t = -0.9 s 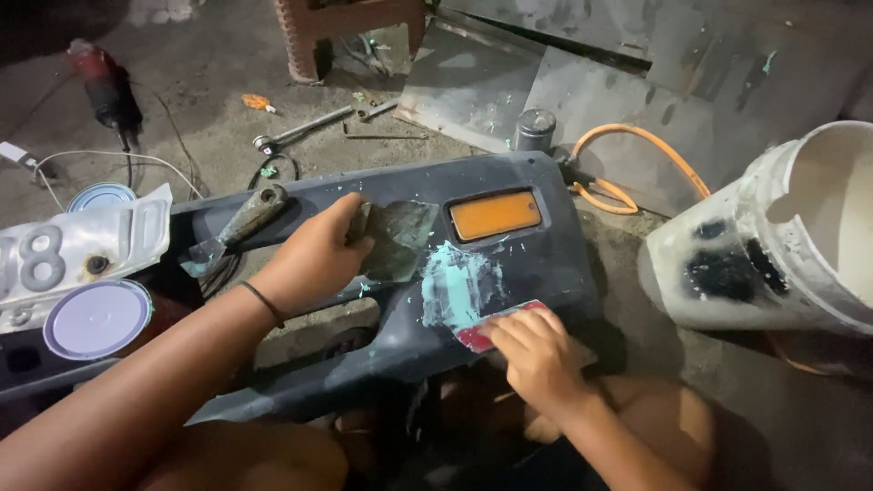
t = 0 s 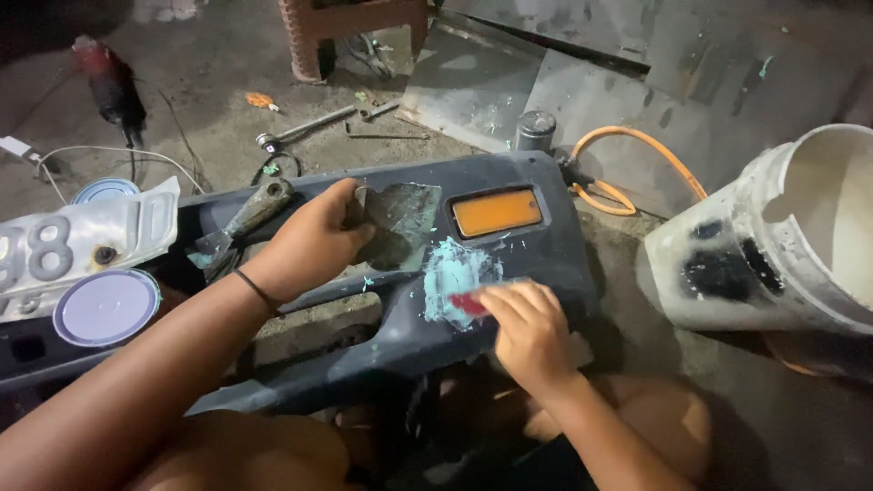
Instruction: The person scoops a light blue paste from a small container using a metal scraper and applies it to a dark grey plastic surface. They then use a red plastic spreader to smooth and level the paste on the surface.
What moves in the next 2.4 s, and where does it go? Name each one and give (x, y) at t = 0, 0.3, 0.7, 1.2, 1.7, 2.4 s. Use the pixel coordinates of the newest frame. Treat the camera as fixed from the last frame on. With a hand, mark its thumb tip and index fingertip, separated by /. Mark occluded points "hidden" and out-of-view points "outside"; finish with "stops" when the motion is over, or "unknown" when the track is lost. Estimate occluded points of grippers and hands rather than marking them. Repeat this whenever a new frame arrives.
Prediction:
wide metal scraper: (400, 225) (405, 227) (404, 223) (394, 220) (442, 219) (435, 195)
red plastic spreader: (475, 301) (485, 294) (481, 298) (491, 302) (539, 260) (482, 279)
left hand: (366, 228)/(368, 213) (372, 229)/(381, 210) (374, 230)/(383, 210) (371, 223)/(371, 207) (419, 226)/(418, 211) (402, 208)/(399, 183)
right hand: (498, 304)/(478, 299) (479, 314)/(457, 303) (511, 298)/(486, 293) (484, 315)/(478, 309) (544, 282)/(554, 279) (489, 294)/(486, 271)

